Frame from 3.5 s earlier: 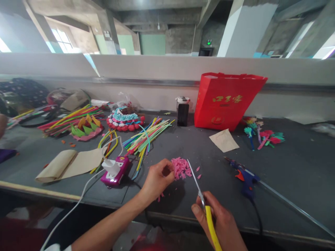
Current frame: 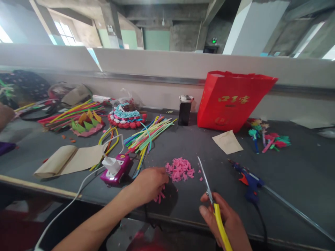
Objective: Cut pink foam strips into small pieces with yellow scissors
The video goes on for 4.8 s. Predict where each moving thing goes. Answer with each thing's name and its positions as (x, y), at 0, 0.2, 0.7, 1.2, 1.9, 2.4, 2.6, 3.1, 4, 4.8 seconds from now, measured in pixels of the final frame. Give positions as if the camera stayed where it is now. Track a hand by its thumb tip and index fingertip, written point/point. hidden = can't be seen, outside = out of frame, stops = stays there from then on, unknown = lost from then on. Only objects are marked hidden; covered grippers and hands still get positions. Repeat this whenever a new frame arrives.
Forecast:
yellow-handled scissors: (211, 199) (211, 195) (203, 199) (191, 190) (192, 193) (190, 196) (190, 198) (190, 199) (197, 194) (199, 194)
small pink foam piece: hidden hidden (166, 161) (168, 165) (166, 165) (168, 167) (167, 168) (167, 170) (181, 188) (184, 194)
left hand: (162, 184)/(164, 188) (161, 186)/(164, 188) (167, 161)/(165, 163) (169, 166)/(167, 161) (168, 169)/(167, 167) (169, 172)/(168, 170) (169, 173)/(168, 172) (168, 175)/(166, 174) (176, 190)/(177, 193) (181, 201)/(184, 206)
right hand: (200, 205)/(202, 204) (201, 202)/(201, 202) (191, 205)/(199, 195) (184, 197)/(189, 187) (182, 201)/(189, 187) (180, 205)/(187, 191) (180, 207)/(187, 192) (180, 207)/(187, 194) (184, 201)/(186, 203) (188, 194)/(186, 197)

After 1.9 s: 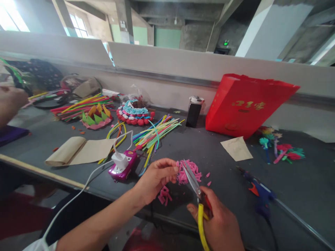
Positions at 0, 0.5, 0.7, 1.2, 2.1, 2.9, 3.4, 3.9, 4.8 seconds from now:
yellow-handled scissors: (200, 197) (198, 200) (198, 202) (199, 203) (208, 199) (210, 199) (210, 201) (208, 203) (197, 205)
small pink foam piece: (177, 165) (180, 168) (180, 169) (180, 171) (192, 191) (195, 198) (197, 202) (195, 205) (183, 170)
left hand: (180, 170)/(178, 167) (182, 173)/(180, 171) (182, 175)/(180, 173) (182, 177)/(179, 175) (187, 193)/(188, 196) (191, 205)/(194, 210) (197, 205)/(196, 209) (195, 205)/(191, 208) (184, 172)/(183, 178)
right hand: (190, 205)/(198, 191) (188, 208)/(195, 194) (188, 210)/(195, 195) (189, 210)/(195, 197) (196, 205)/(195, 207) (200, 198)/(196, 200) (200, 200)/(200, 207) (198, 202)/(198, 207) (187, 212)/(194, 203)

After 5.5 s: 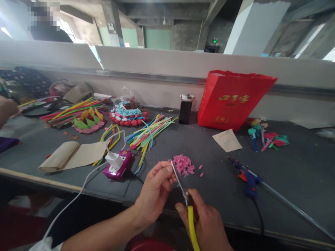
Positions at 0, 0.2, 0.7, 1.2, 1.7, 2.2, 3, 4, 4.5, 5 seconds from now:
yellow-handled scissors: (187, 198) (187, 199) (191, 196) (199, 193) (204, 188) (201, 187) (189, 197) (189, 198) (197, 196) (207, 196)
small pink foam piece: (170, 162) (170, 162) (172, 164) (177, 171) (183, 179) (188, 187) (172, 164) (173, 164) (174, 168) hidden
left hand: (173, 166)/(172, 171) (172, 166)/(172, 171) (173, 166)/(172, 172) (177, 177)/(178, 179) (186, 192)/(191, 197) (189, 188)/(187, 191) (173, 168)/(173, 169) (174, 169)/(174, 171) (175, 166)/(174, 169) (161, 171)/(164, 173)
right hand: (178, 205)/(183, 200) (178, 206)/(183, 202) (181, 200)/(187, 200) (187, 194)/(187, 196) (191, 185)/(190, 190) (190, 188)/(189, 191) (180, 203)/(187, 193) (180, 204)/(187, 197) (187, 198)/(190, 202) (197, 197)/(197, 200)

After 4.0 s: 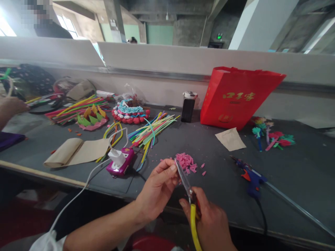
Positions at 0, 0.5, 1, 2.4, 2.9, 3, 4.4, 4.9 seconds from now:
yellow-handled scissors: (191, 196) (199, 194) (210, 194) (208, 196) (204, 190) (202, 188) (190, 195) (189, 197)
small pink foam piece: hidden hidden hidden hidden (166, 151) (166, 150) (174, 161) (174, 161)
left hand: (177, 167)/(176, 169) (178, 164)/(176, 167) (163, 168)/(166, 171) (160, 162)/(161, 164) (165, 153)/(164, 156) (165, 152)/(164, 156) (175, 162)/(175, 166) (175, 163)/(175, 167)
right hand: (183, 201)/(189, 195) (189, 196)/(192, 200) (199, 195)/(199, 198) (197, 199)/(199, 200) (194, 193)/(198, 187) (192, 193)/(197, 186) (181, 202)/(187, 193) (181, 204)/(186, 195)

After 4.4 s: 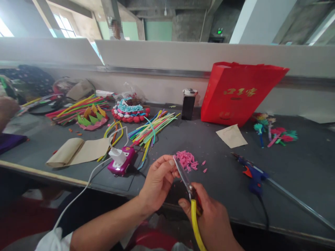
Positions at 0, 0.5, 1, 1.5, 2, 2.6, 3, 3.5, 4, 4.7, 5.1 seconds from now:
left hand: (175, 160)/(176, 164) (176, 161)/(175, 165) (175, 161)/(175, 165) (175, 160)/(176, 164) (178, 163)/(178, 166) (175, 160)/(175, 167) (175, 160)/(175, 167) (176, 162)/(176, 167) (174, 161)/(171, 162) (172, 161)/(167, 150) (173, 164)/(173, 154)
right hand: (182, 200)/(188, 190) (182, 201)/(187, 193) (180, 202)/(186, 194) (181, 203)/(187, 197) (182, 203)/(187, 195) (184, 201)/(188, 197) (183, 200)/(189, 194) (183, 202)/(189, 197) (183, 200)/(188, 197) stops

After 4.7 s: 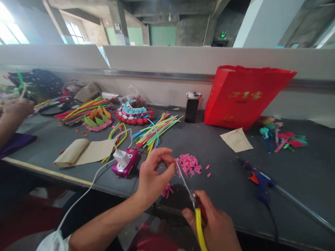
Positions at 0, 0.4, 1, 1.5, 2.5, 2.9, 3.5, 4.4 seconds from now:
yellow-handled scissors: (195, 202) (196, 202) (195, 203) (195, 202) (197, 201) (198, 202) (198, 203) (208, 199)
small pink foam piece: (175, 161) (178, 162) (175, 164) (176, 164) (178, 163) (180, 165) (181, 165) hidden
left hand: (177, 164)/(172, 152) (178, 167)/(178, 157) (175, 165)/(175, 169) (177, 168)/(176, 169) (181, 167)/(178, 168) (183, 168)/(181, 172) (183, 170)/(181, 174) (173, 160)/(175, 157)
right hand: (185, 208)/(192, 203) (186, 208)/(192, 204) (185, 210)/(191, 207) (185, 210)/(191, 207) (186, 209)/(193, 199) (187, 209)/(193, 200) (188, 211)/(194, 207) (197, 204)/(199, 204)

